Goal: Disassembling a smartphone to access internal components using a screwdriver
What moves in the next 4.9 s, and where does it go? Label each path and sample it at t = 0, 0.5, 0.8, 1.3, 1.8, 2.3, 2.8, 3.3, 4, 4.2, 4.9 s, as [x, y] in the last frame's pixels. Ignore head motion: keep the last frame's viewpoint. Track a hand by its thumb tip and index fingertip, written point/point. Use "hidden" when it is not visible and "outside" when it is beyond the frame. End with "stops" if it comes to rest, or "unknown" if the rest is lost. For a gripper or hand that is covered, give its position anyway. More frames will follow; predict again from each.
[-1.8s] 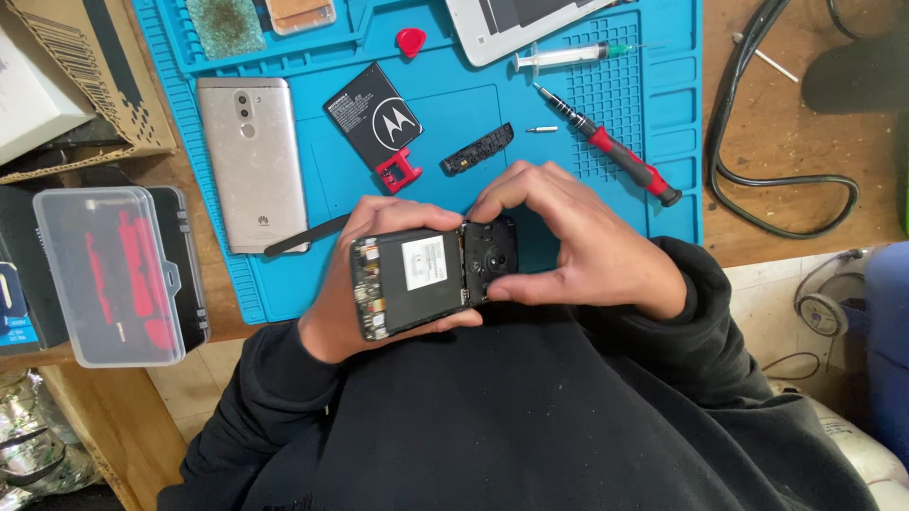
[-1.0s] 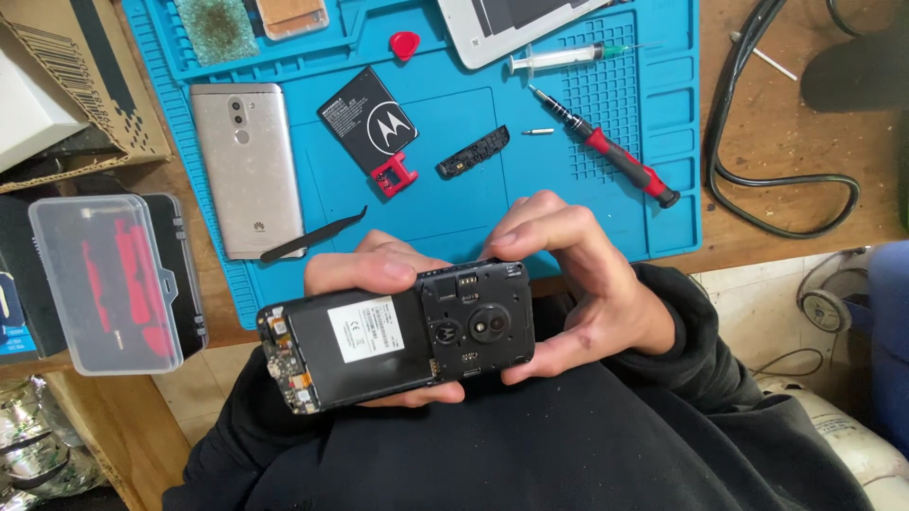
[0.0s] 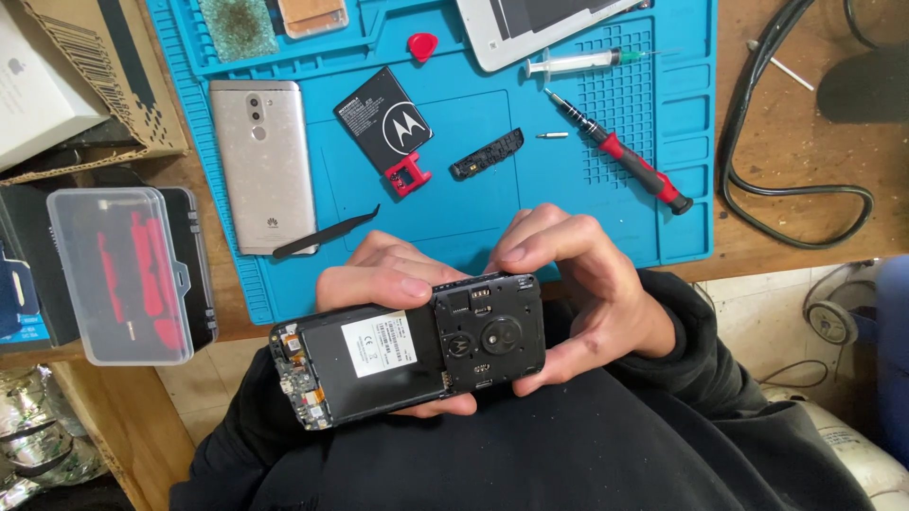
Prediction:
opened black smartphone: [409, 349] [428, 327] [439, 315] [389, 298] [379, 278] [392, 249] [412, 271] [418, 283] [434, 303] [432, 313] [410, 319]
left hand: [485, 409]/[417, 294] [461, 407]/[425, 270] [456, 390]/[438, 257] [438, 364]/[408, 245] [427, 325]/[397, 238] [453, 290]/[408, 199] [472, 297]/[426, 220] [478, 296]/[425, 225] [477, 308]/[432, 241] [466, 306]/[430, 263] [440, 378]/[402, 271]
right hand: [524, 392]/[521, 266] [531, 415]/[530, 267] [520, 417]/[537, 264] [502, 363]/[496, 256] [484, 346]/[480, 258] [464, 281]/[465, 264] [477, 279]/[445, 258] [469, 296]/[459, 271] [473, 304]/[472, 258] [461, 311]/[467, 247] [481, 370]/[534, 271]

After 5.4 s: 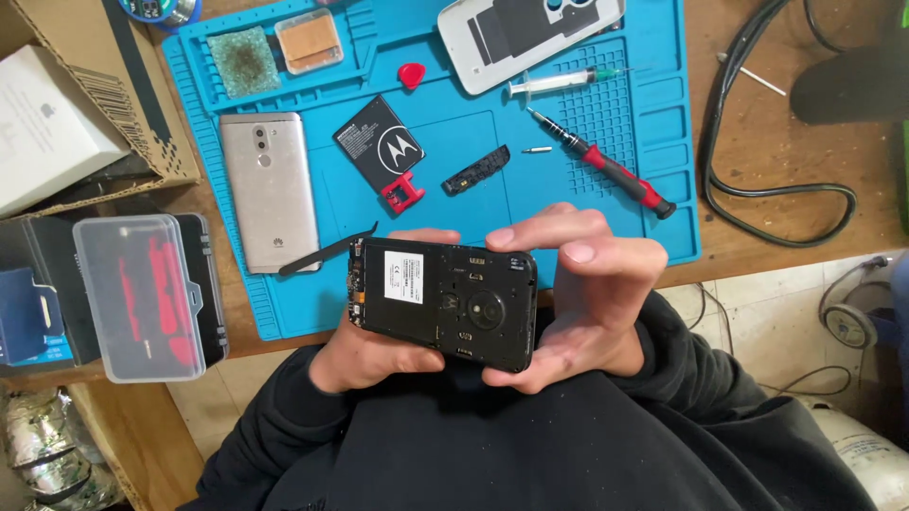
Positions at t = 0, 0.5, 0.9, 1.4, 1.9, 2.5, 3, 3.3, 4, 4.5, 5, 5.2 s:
opened black smartphone: [438, 299] [491, 301] [469, 315] [450, 323] [428, 318] [430, 312] [420, 251] [410, 254] [416, 268] [420, 278] [398, 290] [393, 287]
left hand: [439, 357]/[446, 234] [425, 331]/[392, 235] [489, 398]/[439, 282] [471, 373]/[442, 293] [451, 368]/[417, 293] [449, 325]/[410, 293] [447, 305]/[433, 318] [442, 302]/[436, 323] [441, 298]/[438, 328] [399, 355]/[441, 305] [380, 343]/[403, 316] [364, 344]/[388, 318]
right hand: [491, 382]/[574, 261] [503, 397]/[596, 284] [496, 384]/[553, 279] [492, 367]/[492, 274] [474, 366]/[458, 270] [466, 354]/[451, 248] [461, 335]/[462, 219] [455, 333]/[448, 220] [433, 333]/[430, 232] [426, 325]/[424, 209] [395, 340]/[417, 253] [389, 325]/[412, 254]

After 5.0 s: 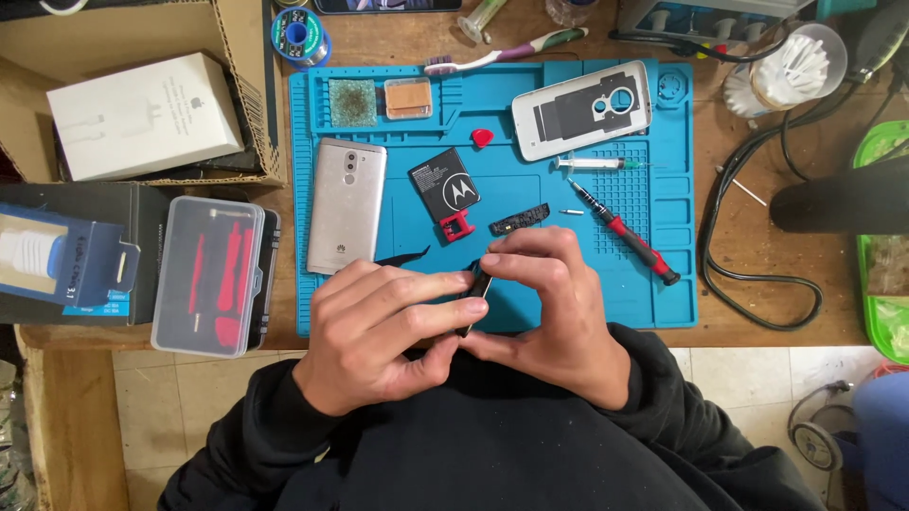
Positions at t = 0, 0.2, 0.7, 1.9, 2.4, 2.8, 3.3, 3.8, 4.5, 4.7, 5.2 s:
opened black smartphone: [474, 288] [469, 286] [452, 291] [458, 284] [462, 283] [461, 303] [467, 317] [471, 299] [473, 319] [468, 327] [457, 293]
left hand: [461, 323]/[481, 306] [448, 322]/[467, 306] [416, 308]/[451, 306] [434, 309]/[468, 284] [442, 305]/[468, 291] [455, 339]/[466, 281] [481, 369]/[468, 276] [487, 343]/[466, 252] [483, 327]/[464, 305] [479, 333]/[460, 308] [480, 318]/[461, 325]
right hand: [453, 337]/[492, 262] [445, 327]/[487, 264] [438, 303]/[475, 260] [438, 318]/[478, 268] [449, 328]/[486, 274] [457, 335]/[485, 278] [470, 357]/[489, 275] [481, 352]/[500, 252] [480, 348]/[487, 260] [477, 353]/[481, 272] [465, 343]/[489, 273]

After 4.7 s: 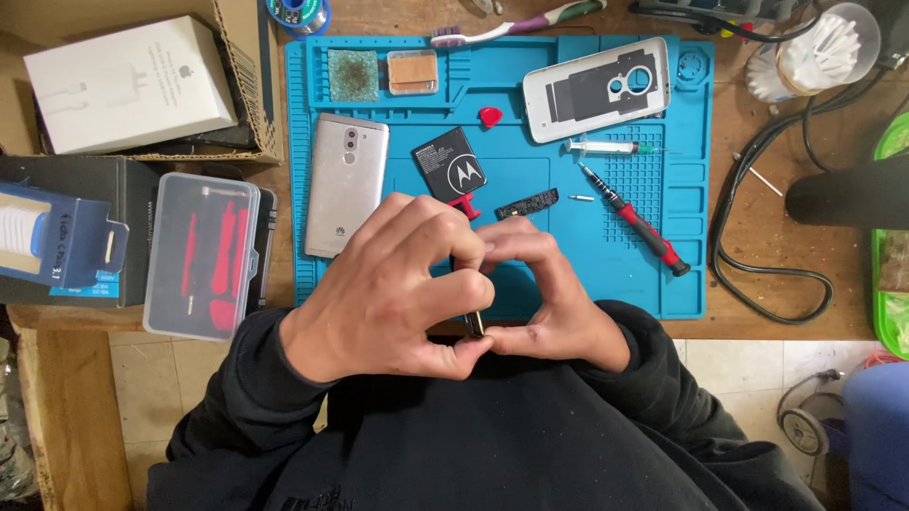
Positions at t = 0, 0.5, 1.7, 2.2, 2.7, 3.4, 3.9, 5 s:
opened black smartphone: [474, 318] [464, 283] [476, 284] [490, 267] [486, 283] [531, 259] [506, 296] [477, 338]
left hand: [485, 324]/[467, 299] [488, 309]/[469, 317] [505, 314]/[482, 307] [497, 314]/[490, 217] [501, 335]/[501, 230] [507, 345]/[494, 196] [496, 349]/[455, 254] [503, 394]/[473, 259]
right hand: [483, 345]/[489, 260] [471, 334]/[498, 262] [485, 330]/[504, 263] [483, 316]/[528, 257] [486, 333]/[523, 270] [557, 303]/[574, 174] [553, 340]/[573, 253] [503, 372]/[523, 271]

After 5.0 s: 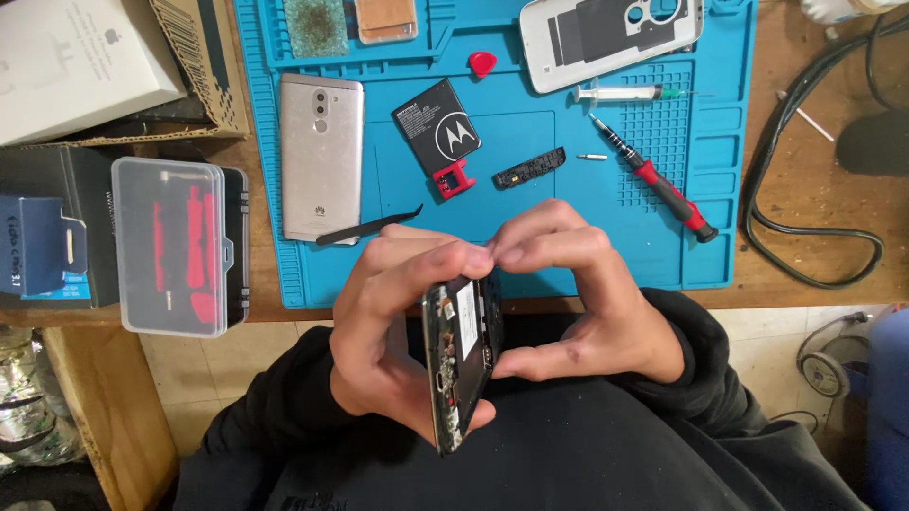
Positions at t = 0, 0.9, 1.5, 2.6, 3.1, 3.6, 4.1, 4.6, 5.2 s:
opened black smartphone: [464, 348] [420, 267] [423, 248] [408, 261] [410, 279] [413, 313] [439, 328] [450, 312] [439, 352]
left hand: [494, 416]/[452, 260] [366, 251]/[425, 179] [414, 263]/[436, 194] [443, 308]/[388, 200] [467, 338]/[395, 220] [454, 324]/[426, 241] [501, 357]/[420, 252] [494, 327]/[436, 244] [483, 388]/[431, 277]
right hand: [499, 376]/[517, 264] [483, 367]/[482, 303] [503, 320]/[496, 296] [519, 312]/[521, 293] [520, 331]/[522, 306] [501, 324]/[491, 289] [495, 337]/[493, 289] [492, 321]/[477, 285] [498, 364]/[523, 297]

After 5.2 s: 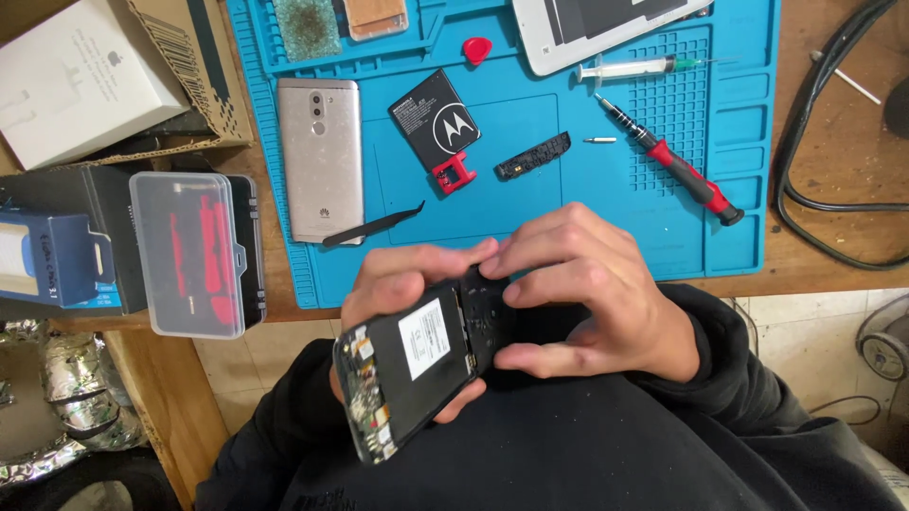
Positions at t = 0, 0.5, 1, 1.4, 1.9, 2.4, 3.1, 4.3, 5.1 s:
opened black smartphone: [430, 355] [413, 342] [418, 293] [361, 224] [407, 220] [395, 233] [405, 232] [420, 243] [429, 240]
red and black precision screwdriver: [669, 159] [669, 159] [669, 159] [669, 159] [757, 163] [627, 301] [593, 290] [568, 318] [553, 317]
left hand: [478, 390]/[410, 282] [452, 401]/[372, 289] [429, 297]/[423, 200] [336, 258]/[393, 131] [327, 226]/[459, 140] [331, 245]/[467, 151] [351, 247]/[466, 159] [369, 246]/[483, 167] [382, 234]/[494, 177]
right hand: [496, 365]/[518, 295] [509, 383]/[565, 288] [505, 344]/[533, 253] [656, 187]/[724, 142] [769, 182]/[815, 172] [769, 315]/[759, 299] [695, 309]/[724, 279] [617, 388]/[611, 313] [603, 347]/[593, 315]

